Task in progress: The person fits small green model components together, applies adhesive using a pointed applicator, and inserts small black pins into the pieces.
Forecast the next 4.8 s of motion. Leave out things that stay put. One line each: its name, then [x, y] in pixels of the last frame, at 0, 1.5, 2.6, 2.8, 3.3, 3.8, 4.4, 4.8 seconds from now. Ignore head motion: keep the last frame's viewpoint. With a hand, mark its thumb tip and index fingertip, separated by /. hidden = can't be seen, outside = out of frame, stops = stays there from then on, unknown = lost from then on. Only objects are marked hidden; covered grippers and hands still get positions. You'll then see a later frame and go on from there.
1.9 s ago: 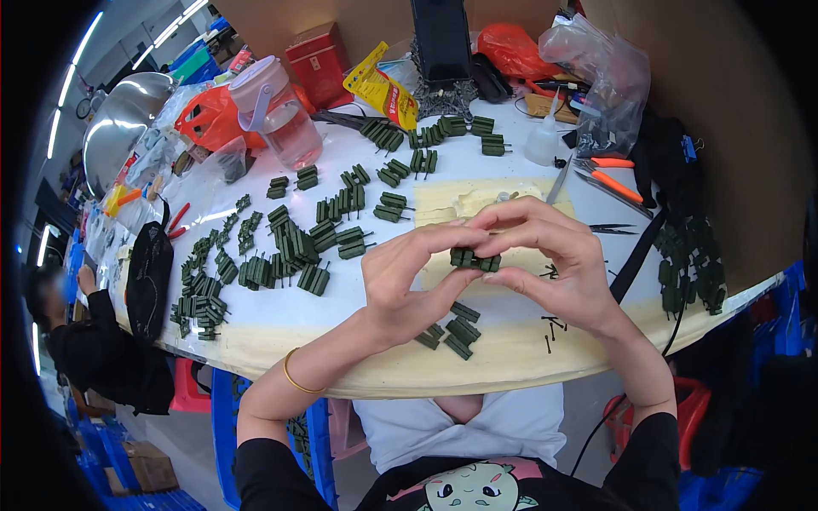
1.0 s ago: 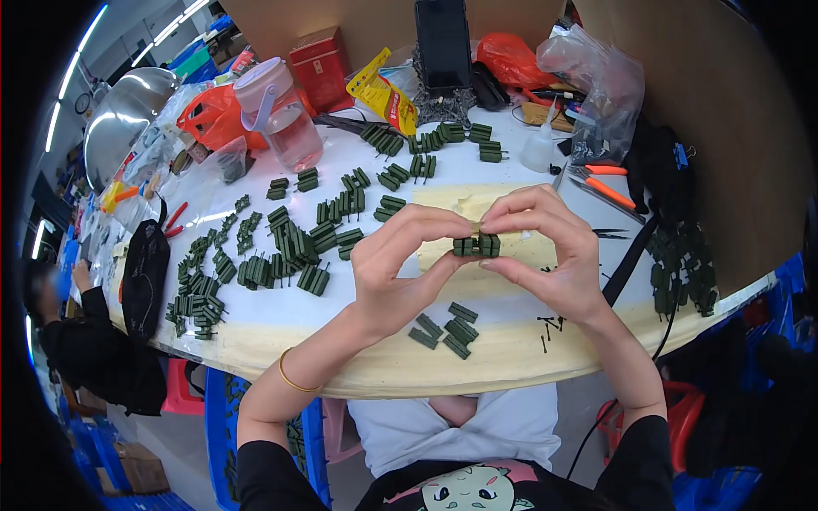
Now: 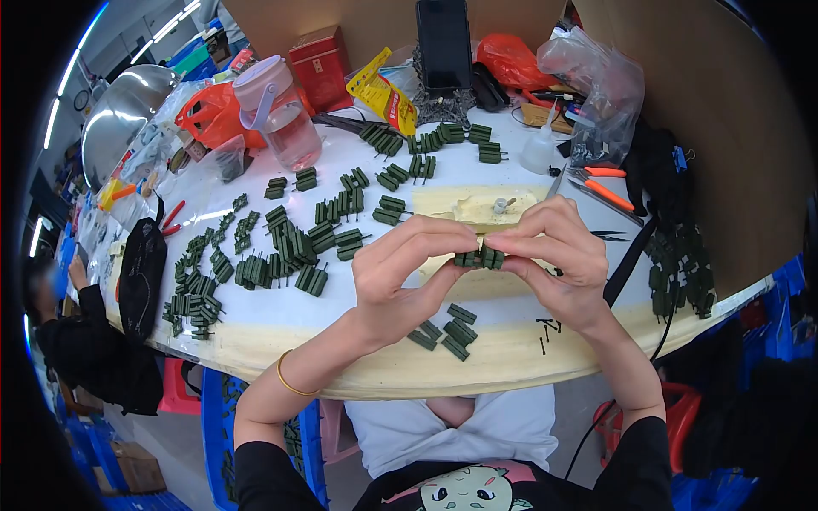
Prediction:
green model assembly: [479, 258] [476, 250] [459, 254] [458, 252] [462, 254] [457, 249] [454, 237] [447, 231]
thin needle glue applicator: hidden hidden [516, 191] [495, 257] [483, 262] [483, 232] [482, 205] [484, 203]
left hand: [453, 267]/[474, 243] [464, 267]/[470, 226] [457, 250]/[455, 243] [452, 249]/[453, 239] [457, 256]/[461, 238] [452, 247]/[456, 234] [463, 253]/[460, 229] [459, 243]/[455, 219]
right hand: [497, 269]/[487, 245] [493, 269]/[486, 241] [530, 194]/[528, 190] [513, 252]/[518, 239] [487, 273]/[493, 260] [496, 255]/[498, 253] [506, 199]/[512, 201] [511, 197]/[515, 200]

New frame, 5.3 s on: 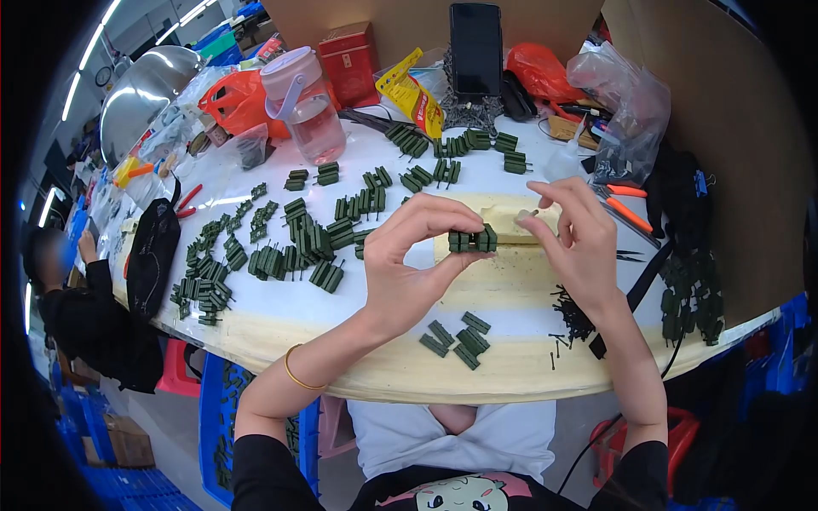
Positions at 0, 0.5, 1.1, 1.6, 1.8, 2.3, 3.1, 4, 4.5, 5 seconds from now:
green model assembly: [472, 240] [482, 252] [493, 268] [497, 283] [496, 287] [503, 303] [497, 300] stops
black tweezers: [626, 254] [626, 254] [605, 247] [604, 336] [599, 340] [604, 345] [578, 298] [574, 320] [578, 337] hidden
left hand: [477, 256]/[475, 231] [490, 268]/[488, 240] [497, 295]/[494, 256] [501, 311]/[498, 271] [500, 314]/[497, 274] [502, 314]/[511, 292] [497, 311]/[506, 293] stops
right hand: [533, 224]/[530, 213] [510, 266]/[500, 239] [627, 252]/[624, 245] [562, 336]/[596, 322] [544, 340]/[576, 323] [543, 335]/[540, 321] [540, 304]/[537, 289] [538, 319]/[534, 300] [540, 335]/[545, 314] unknown

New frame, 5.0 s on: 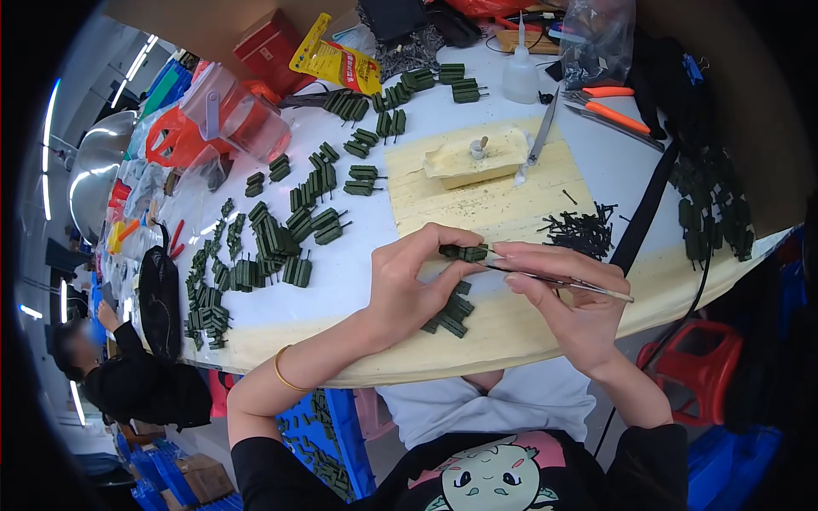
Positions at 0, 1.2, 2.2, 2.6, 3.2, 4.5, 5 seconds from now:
green model assembly: [464, 252] [462, 251] [422, 218] [400, 212] [399, 211] [430, 229] [425, 223]
black tweezers: hidden [559, 287] [640, 190] [598, 169] [572, 157] stops
left hand: [470, 265]/[470, 243] [471, 262]/[471, 243] [424, 229]/[414, 200] [411, 227]/[386, 199] [414, 230]/[358, 152] [415, 245]/[411, 217] [411, 233]/[409, 202]

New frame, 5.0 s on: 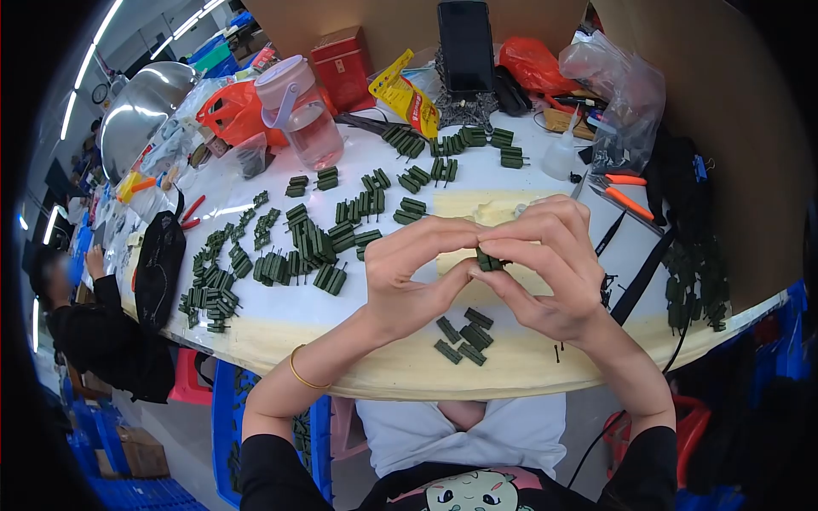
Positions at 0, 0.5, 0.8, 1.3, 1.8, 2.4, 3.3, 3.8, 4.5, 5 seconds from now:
green model assembly: [493, 259] [498, 250] [498, 246] [489, 240] [465, 237] [476, 222] [484, 240] [489, 253] stops
left hand: [471, 266]/[485, 241] [466, 257]/[482, 229] [468, 256]/[481, 231] [473, 257]/[482, 227] [465, 251]/[464, 221] [464, 238]/[466, 210] [469, 251]/[470, 219] [471, 262]/[475, 232] stops

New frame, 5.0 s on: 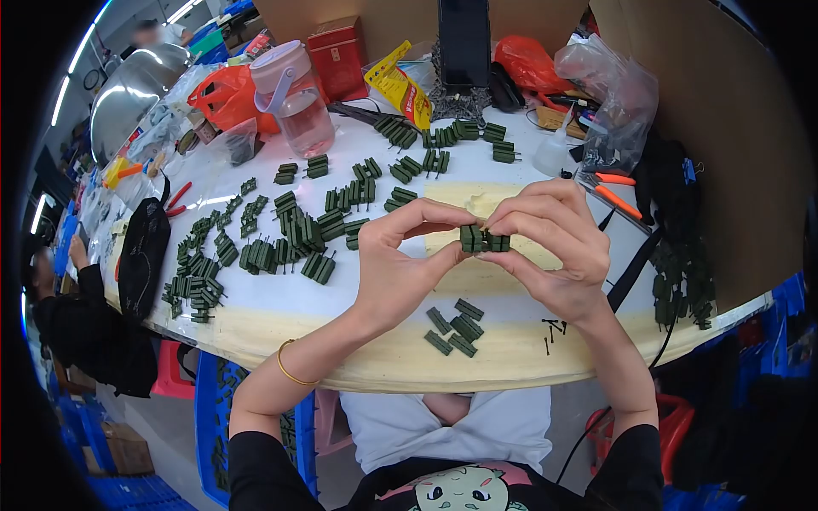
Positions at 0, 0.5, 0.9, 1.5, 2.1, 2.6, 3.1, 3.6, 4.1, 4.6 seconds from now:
green model assembly: [484, 240] [639, 295] [738, 306] hidden hidden hidden hidden hidden hidden hidden
green model assembly: hidden hidden hidden hidden [598, 284] [542, 263] stops
left hand: [463, 250]/[468, 219] [487, 281]/[491, 223] outside [533, 499]/[576, 475] [551, 290]/[572, 256] [515, 274]/[548, 244] unknown
right hand: [488, 255]/[492, 229] [653, 306]/[665, 299] [736, 312]/[742, 302] [707, 283]/[711, 262] [583, 295]/[617, 248] [556, 281]/[563, 246] [549, 280]/[550, 248] [536, 283]/[548, 257] [543, 279]/[552, 255] [547, 278]/[550, 257]

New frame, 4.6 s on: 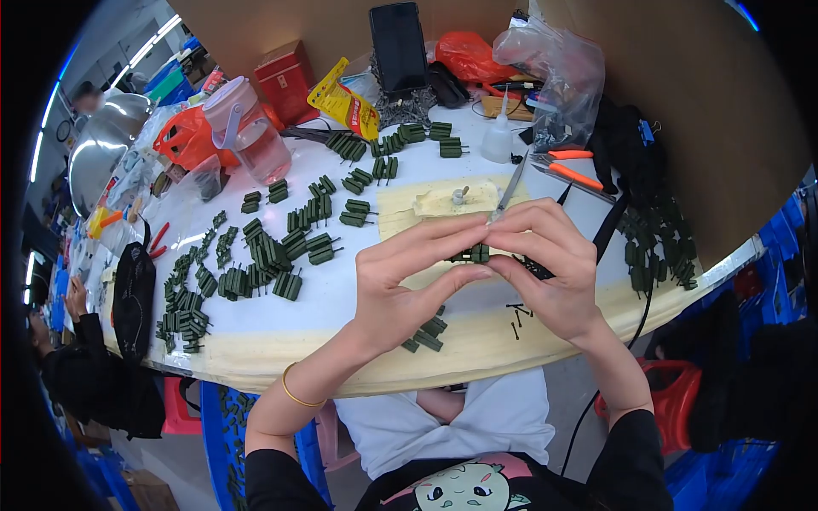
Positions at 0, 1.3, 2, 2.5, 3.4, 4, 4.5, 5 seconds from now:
green model assembly: [474, 254] [473, 257] [475, 271] [477, 272] [458, 245] [460, 250] [462, 256] [466, 241]
left hand: [475, 274]/[490, 232] [477, 275]/[488, 236] [484, 291]/[480, 260] [485, 295]/[486, 273] [464, 270]/[471, 237] [469, 274]/[473, 241] [465, 270]/[474, 243] [473, 263]/[480, 228]
right hand: [489, 263]/[483, 242] [493, 268]/[482, 246] [488, 281]/[482, 266] [487, 284]/[484, 271] [484, 260]/[469, 244] [484, 263]/[467, 244] [482, 266]/[468, 245] [482, 256]/[469, 232]

